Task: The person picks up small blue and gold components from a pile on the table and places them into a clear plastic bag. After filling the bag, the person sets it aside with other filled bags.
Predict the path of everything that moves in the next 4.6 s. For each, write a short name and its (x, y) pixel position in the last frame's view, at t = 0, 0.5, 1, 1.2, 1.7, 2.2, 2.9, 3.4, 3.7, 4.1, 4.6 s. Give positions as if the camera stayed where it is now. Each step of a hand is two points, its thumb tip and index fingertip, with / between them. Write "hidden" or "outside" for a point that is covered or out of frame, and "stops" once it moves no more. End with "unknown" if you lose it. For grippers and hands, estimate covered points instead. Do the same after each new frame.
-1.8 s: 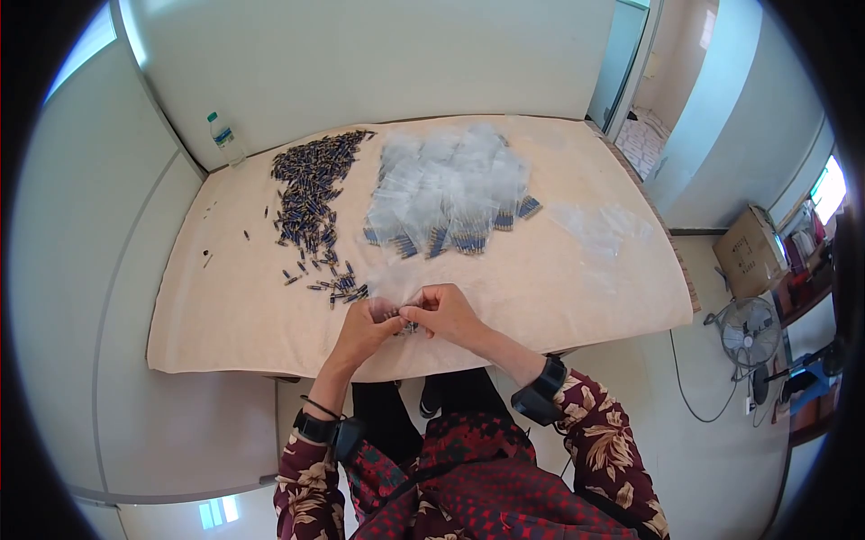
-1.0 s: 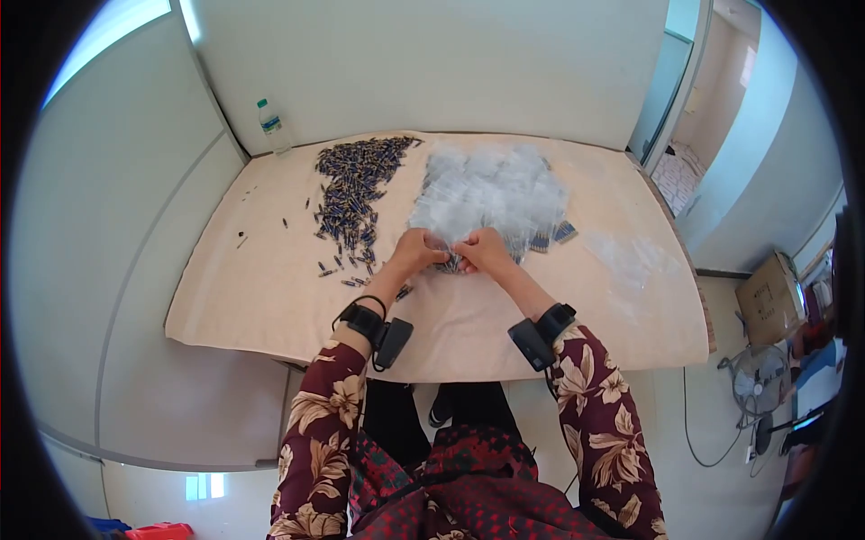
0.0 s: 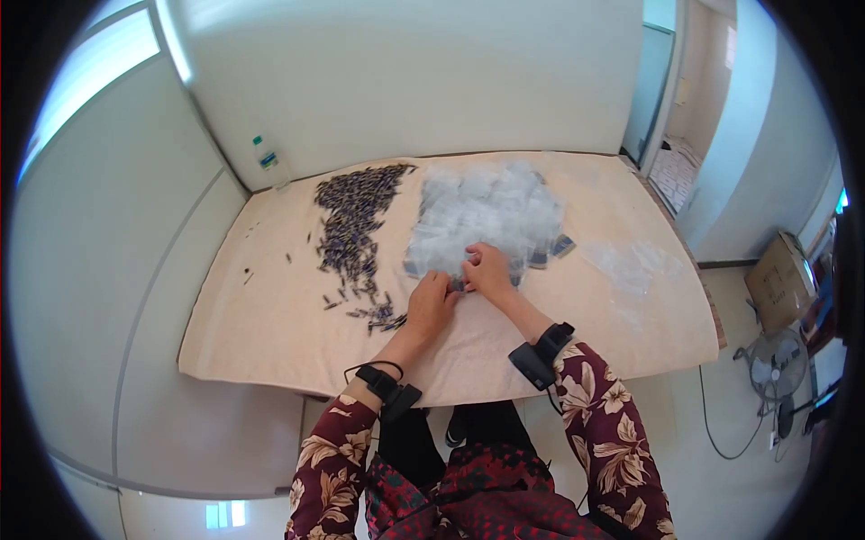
clear plastic zip bag: (631, 286) (631, 286) (631, 286) (624, 302) (622, 309) (428, 356) (417, 356) (423, 376) (412, 392) (402, 388) (401, 375)
left hand: (445, 291)/(439, 285) (454, 285)/(447, 283) (469, 349)/(464, 351) (482, 370)/(478, 373) (465, 389)/(462, 391) (429, 387)/(438, 382) (416, 392)/(423, 393) (400, 393)/(403, 403) (380, 399)/(382, 415) (358, 389)/(368, 398) (390, 385)/(380, 380)
right hand: (458, 263)/(461, 255) (528, 261)/(525, 253) (635, 317)/(653, 311) (627, 327)/(645, 319) (625, 340)/(632, 335) (448, 374)/(452, 360) (422, 370)/(430, 382) (417, 360)/(415, 367) (422, 361)/(419, 363) (413, 376)/(420, 380) (394, 383)/(414, 383)

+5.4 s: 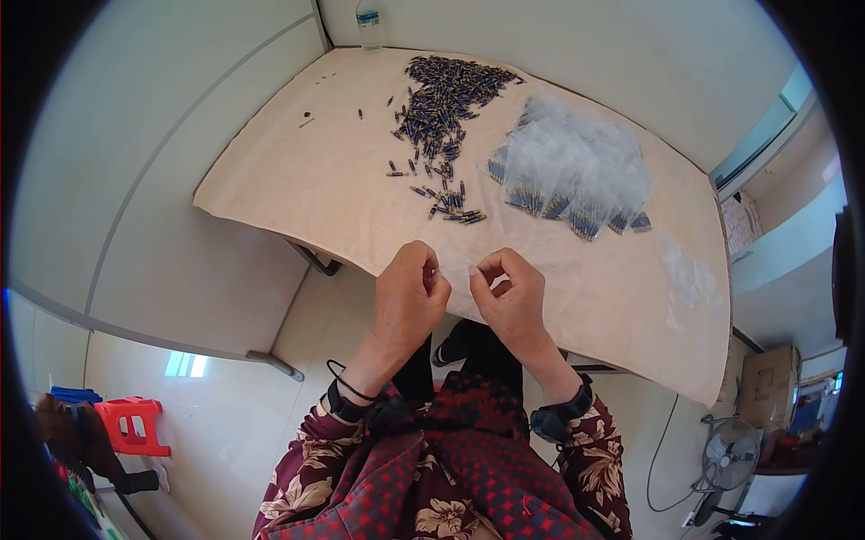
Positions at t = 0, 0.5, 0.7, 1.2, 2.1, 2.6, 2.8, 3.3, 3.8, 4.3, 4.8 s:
clear plastic zip bag: (458, 267) (459, 255) (459, 249) (440, 264) (403, 254) (389, 241) (395, 239) (414, 242) stops
blue and gold component: hidden hidden hidden (472, 220) (472, 220) (469, 219) (473, 222) (488, 226) (489, 242) (492, 248) (486, 251)
blue and gold component: hidden hidden hidden (472, 213) (472, 213) (469, 215) (473, 218) (491, 224) (492, 235) (497, 244) (500, 248)
left hand: (441, 270)/(430, 265) (448, 270)/(438, 265) (449, 268)/(443, 266) (466, 289)/(459, 278) (389, 253)/(382, 249) (430, 247)/(425, 233) (441, 252)/(436, 239) (454, 255)/(446, 242) (487, 255)/(484, 246) (491, 261)/(490, 258) (487, 260)/(488, 250)
right hand: (474, 269)/(484, 275) (477, 270)/(485, 272) (476, 296)/(475, 282) (470, 301)/(456, 271) (463, 274)/(465, 263) (475, 227)/(475, 219) (480, 228)/(481, 221) (494, 237)/(495, 226) (494, 242)/(490, 239) (497, 252)/(496, 252) (502, 250)/(494, 237)

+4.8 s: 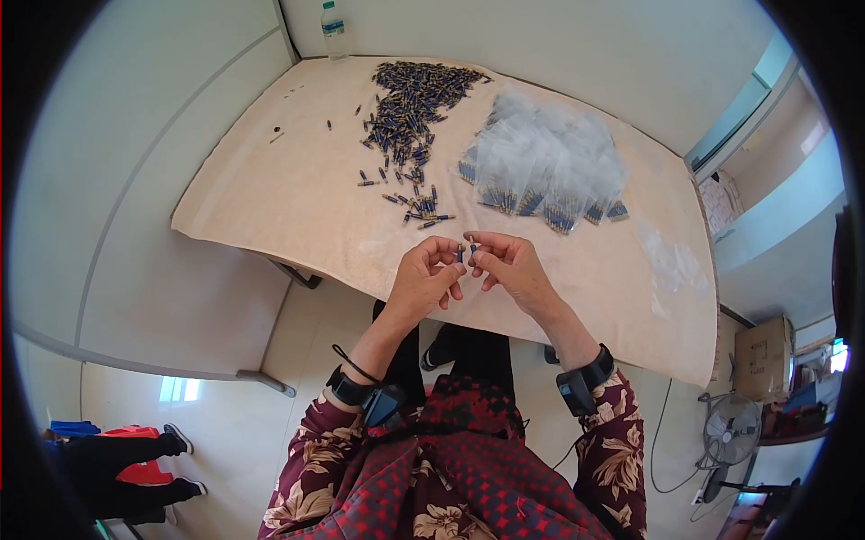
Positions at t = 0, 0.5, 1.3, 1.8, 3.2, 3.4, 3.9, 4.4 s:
clear plastic zip bag: (383, 251) (383, 251) (383, 251) (383, 251) (445, 285) (451, 293) (451, 280) (430, 286)
blue and gold component: (459, 254) (466, 264) (471, 256) (469, 285) (442, 273) (446, 277) (437, 282) (428, 287)
blue and gold component: (473, 250) (477, 253) (471, 249) (469, 280) (442, 269) (446, 275) (437, 279) (428, 282)
left hand: (462, 263)/(462, 252) (461, 259)/(461, 254) (452, 257)/(455, 253) (458, 286)/(457, 286) (432, 273)/(429, 276) (437, 274)/(435, 277) (444, 281)/(444, 283) (412, 297)/(413, 274)
right hand: (476, 251)/(467, 239) (483, 252)/(474, 240) (482, 257)/(477, 255) (481, 280)/(476, 276) (450, 277)/(450, 278) (451, 281)/(454, 279) (451, 290)/(452, 289) (443, 292)/(451, 289)

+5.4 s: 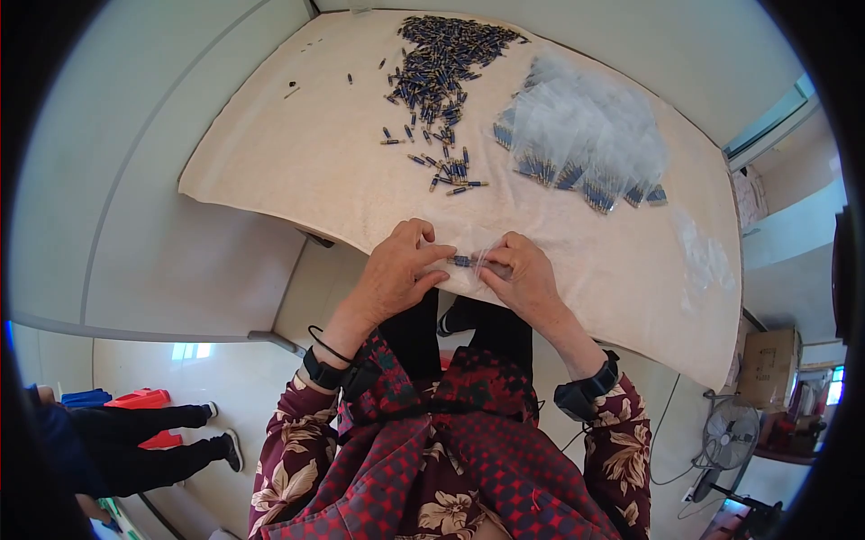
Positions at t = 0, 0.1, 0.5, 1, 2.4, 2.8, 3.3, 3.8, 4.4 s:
blue and gold component: (457, 190) (457, 190) (457, 190) (457, 190) (462, 192) (477, 215) (502, 267) (509, 274) (519, 274)
blue and gold component: (476, 184) (476, 184) (476, 184) (476, 184) (499, 185) (522, 204) (516, 273) (516, 276) (523, 272)
left hand: (442, 278)/(451, 253) (444, 277)/(450, 251) (451, 276)/(451, 250) (449, 278)/(454, 258) (454, 195)/(451, 189) (464, 216)/(466, 211) (498, 263)/(500, 236) (506, 278)/(509, 252) (515, 279)/(510, 292)
right hand: (482, 273)/(483, 262) (482, 272)/(483, 261) (479, 274)/(477, 264) (479, 278)/(475, 266) (499, 193)/(498, 187) (529, 217)/(523, 204) (518, 280)/(519, 266) (515, 285)/(520, 271) (535, 287)/(537, 270)

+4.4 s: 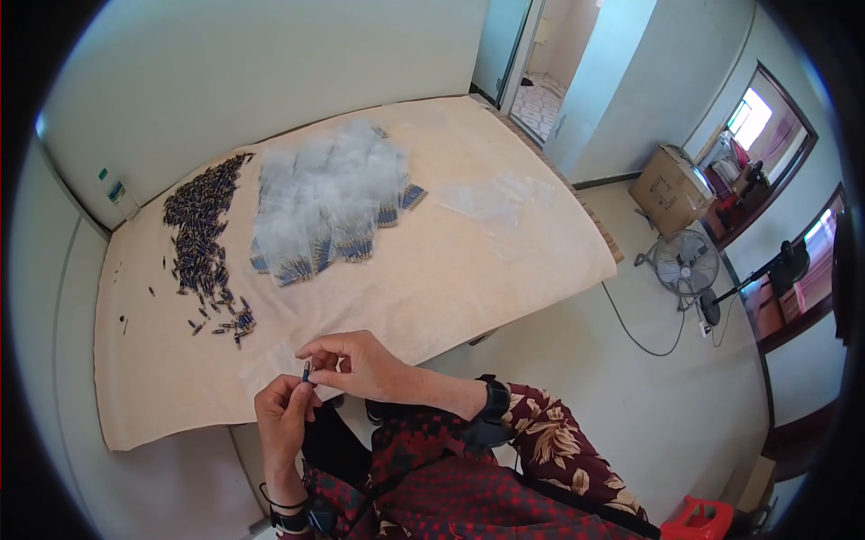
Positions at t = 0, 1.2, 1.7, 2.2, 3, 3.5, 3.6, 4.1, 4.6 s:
clear plastic zip bag: (308, 358) (312, 347) (309, 364) (305, 375) (288, 373) stops
blue and gold component: (305, 374) (316, 348) (298, 358) (294, 367) (287, 381) stops
blue and gold component: (308, 370) (316, 343) (297, 353) (294, 364) (287, 378) stops
left hand: (304, 380)/(312, 390) (305, 360)/(282, 359) (287, 364)/(285, 371) (287, 369)/(288, 376) (287, 397)/(281, 396) (289, 402)/(282, 397) (289, 403)/(282, 398) (290, 404)/(272, 384) (295, 402)/(275, 380)
right hand: (317, 377)/(309, 364) (329, 344)/(326, 341) (310, 351)/(306, 349) (301, 371)/(302, 367) (303, 377)/(303, 371) stops

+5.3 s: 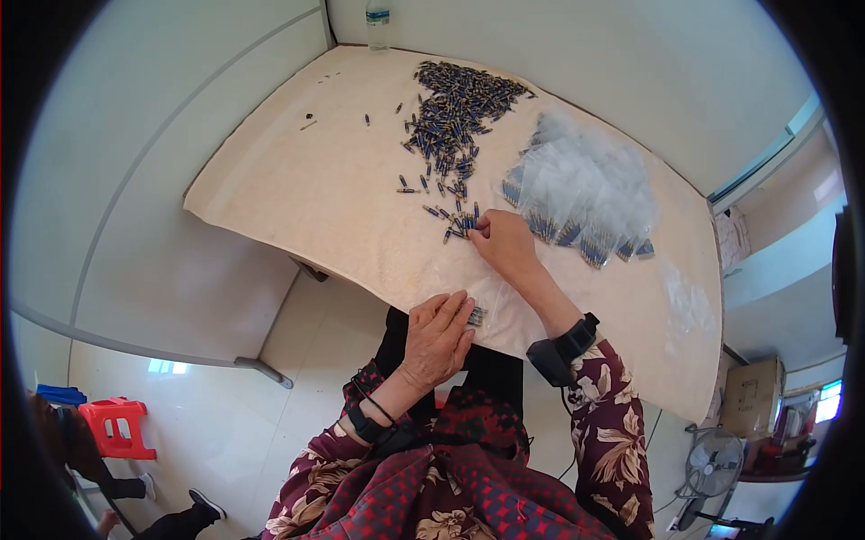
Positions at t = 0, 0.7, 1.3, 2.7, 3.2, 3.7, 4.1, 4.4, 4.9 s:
blue and gold component: (474, 225) (486, 234) (524, 235) (559, 307) (532, 330) (530, 337) (527, 348) (543, 342) (552, 339)
blue and gold component: (458, 234) (458, 234) hidden (545, 299) (520, 320) (522, 330) (517, 336) (529, 331) (538, 332)
left hand: (468, 332)/(471, 301) (469, 327)/(473, 299) (479, 240)/(481, 235) (554, 298)/(556, 295) (532, 319)/(528, 319) (527, 325)/(524, 325) (528, 339)/(523, 338) (539, 335)/(536, 333) (548, 329)/(548, 329)
right hand: (474, 230)/(481, 228) (488, 236)/(491, 233) (530, 247)/(529, 249) (567, 301)/(570, 304) (541, 312)/(542, 322) (539, 318)/(541, 328) (537, 331)/(538, 341) (550, 335)/(548, 339) (564, 324)/(563, 326)

